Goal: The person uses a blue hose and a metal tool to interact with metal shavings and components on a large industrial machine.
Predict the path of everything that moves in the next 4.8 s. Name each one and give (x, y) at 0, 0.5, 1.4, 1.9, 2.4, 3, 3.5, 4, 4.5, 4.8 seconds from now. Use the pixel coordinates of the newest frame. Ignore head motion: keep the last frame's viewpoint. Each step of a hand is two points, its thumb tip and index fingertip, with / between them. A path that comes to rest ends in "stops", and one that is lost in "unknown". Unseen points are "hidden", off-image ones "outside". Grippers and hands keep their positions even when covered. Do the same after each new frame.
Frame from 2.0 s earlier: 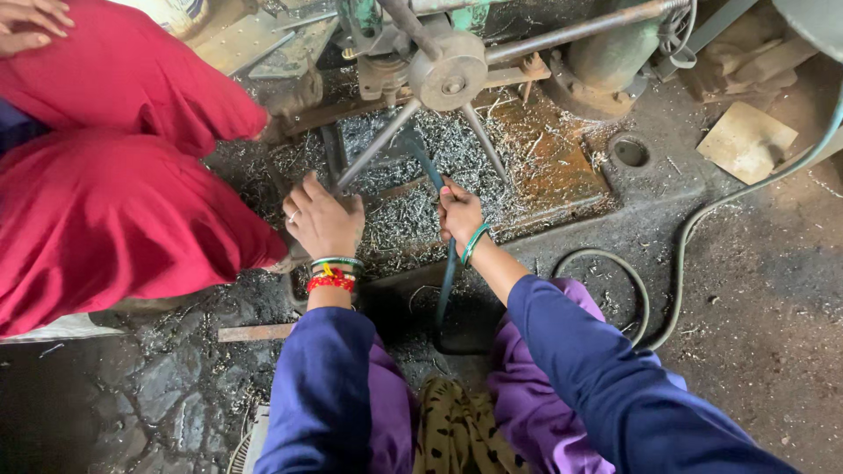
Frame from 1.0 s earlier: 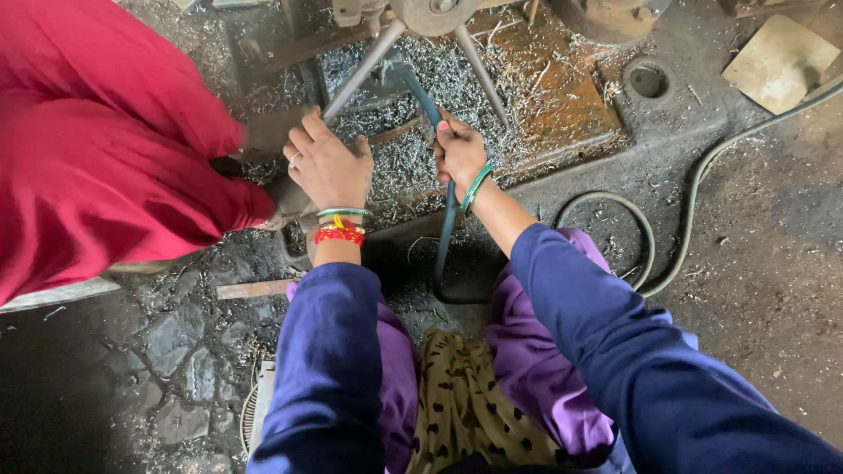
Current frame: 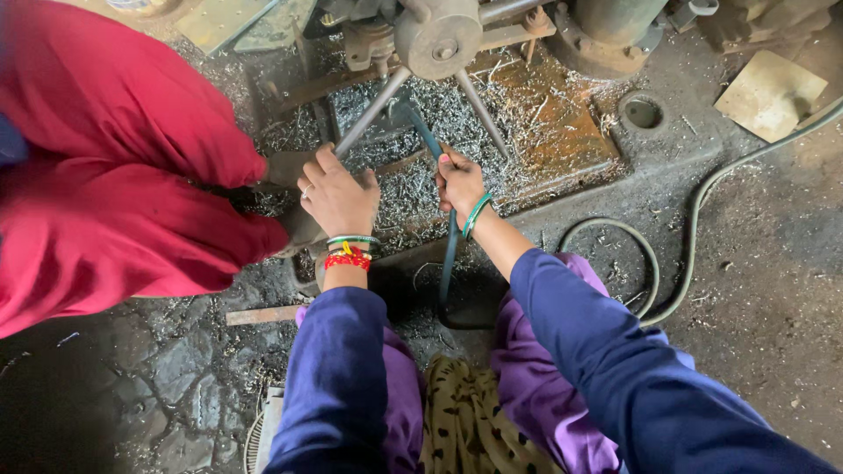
spoked metal feed handwheel: (441, 43) (442, 48) (438, 61) (437, 64) (440, 55) (441, 41) (446, 41) (440, 36) (440, 42) (440, 59)

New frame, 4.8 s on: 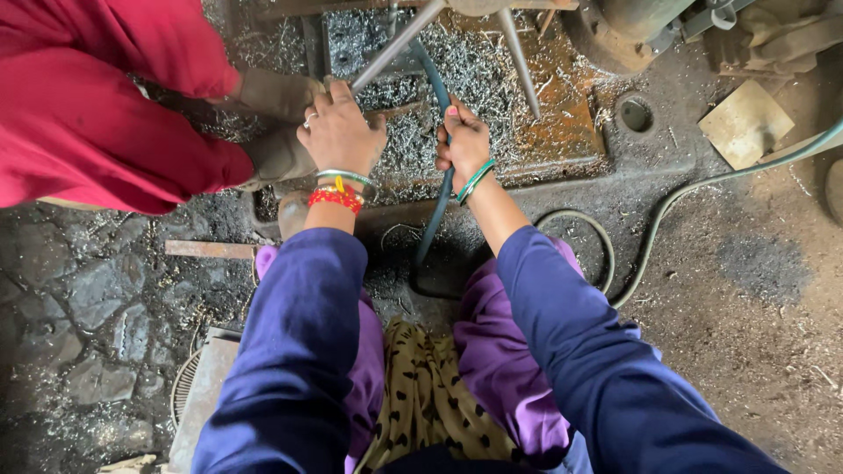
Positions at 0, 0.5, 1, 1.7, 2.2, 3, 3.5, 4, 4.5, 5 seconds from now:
spoked metal feed handwheel: (477, 5) (397, 46) (395, 52) outside outside outside (472, 10) (405, 43) (402, 47) (396, 50)
left hand: (379, 120)/(326, 79) (377, 121)/(328, 79) (385, 124)/(345, 92) (391, 130)/(351, 92) (391, 131)/(352, 97) (391, 131)/(351, 93) stops

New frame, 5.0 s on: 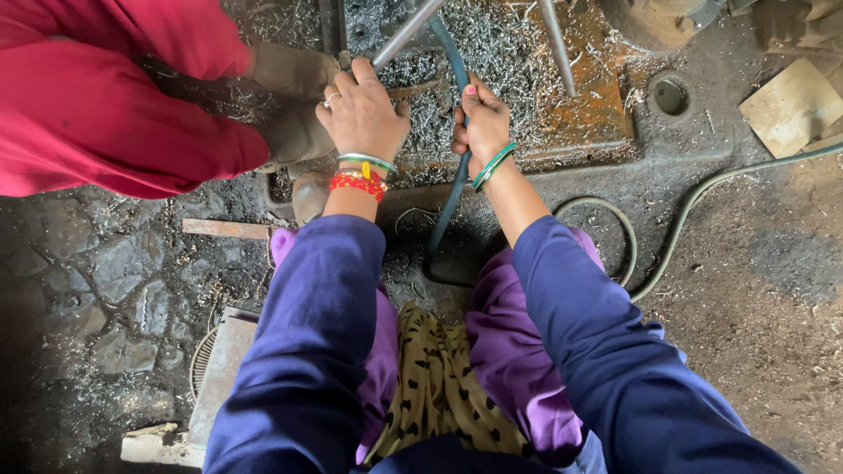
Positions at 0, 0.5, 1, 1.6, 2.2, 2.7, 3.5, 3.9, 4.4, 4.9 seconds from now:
spoked metal feed handwheel: (412, 26) (411, 30) outside outside outside outside outside outside (432, 18) (424, 26)

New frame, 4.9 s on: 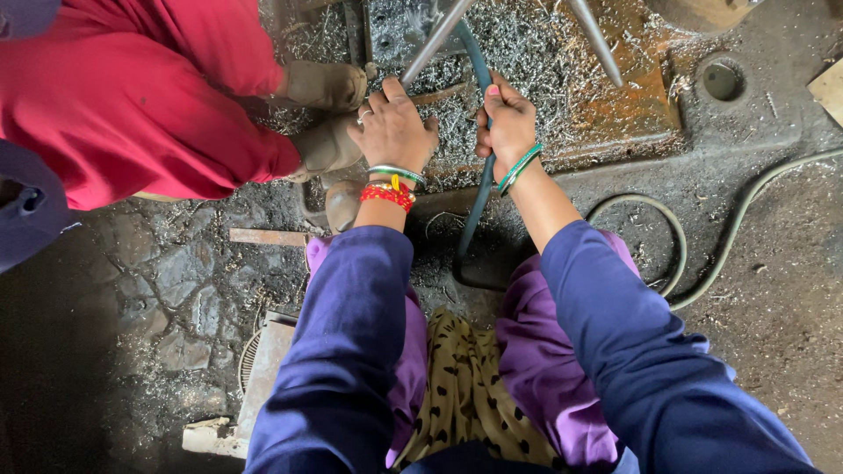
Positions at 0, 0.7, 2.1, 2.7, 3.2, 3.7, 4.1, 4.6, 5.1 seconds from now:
spoked metal feed handwheel: (443, 32) (437, 42) (436, 45) (435, 47) (435, 47) (435, 48) (434, 51) (432, 55) (429, 56)

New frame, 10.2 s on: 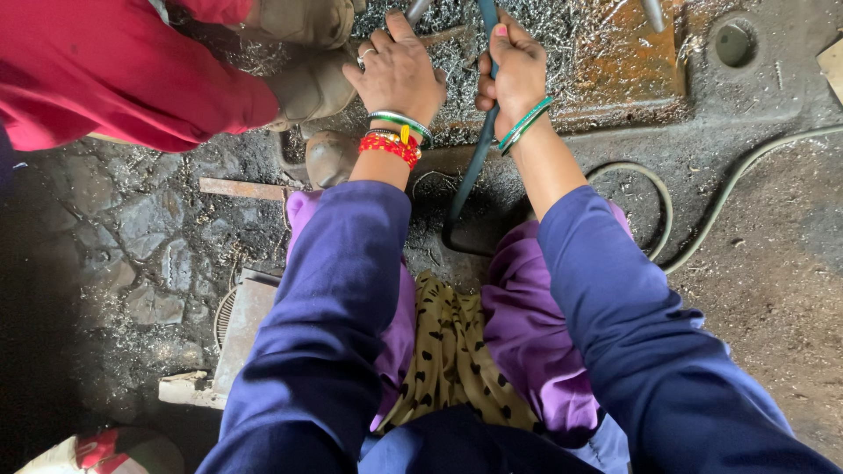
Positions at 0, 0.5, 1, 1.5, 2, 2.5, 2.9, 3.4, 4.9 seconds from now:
spoked metal feed handwheel: (419, 9) (419, 11) (419, 12) (419, 14) (418, 16) (417, 15) (417, 15) outside outside
left hand: (435, 74)/(386, 13) (436, 73)/(386, 12) (436, 74)/(387, 13) (438, 72)/(389, 13) (439, 72)/(387, 11) (438, 72)/(384, 11) (438, 72)/(387, 12) (426, 68)/(385, 11) (403, 54)/(375, 26)
right hand: (501, 28)/(492, 4) (501, 28)/(491, 5) (499, 26)/(490, 2) (497, 27)/(488, 5) (498, 26)/(487, 4) (498, 25)/(489, 4) (497, 25)/(488, 2) (500, 18)/(493, 1) (494, 32)/(487, 21)

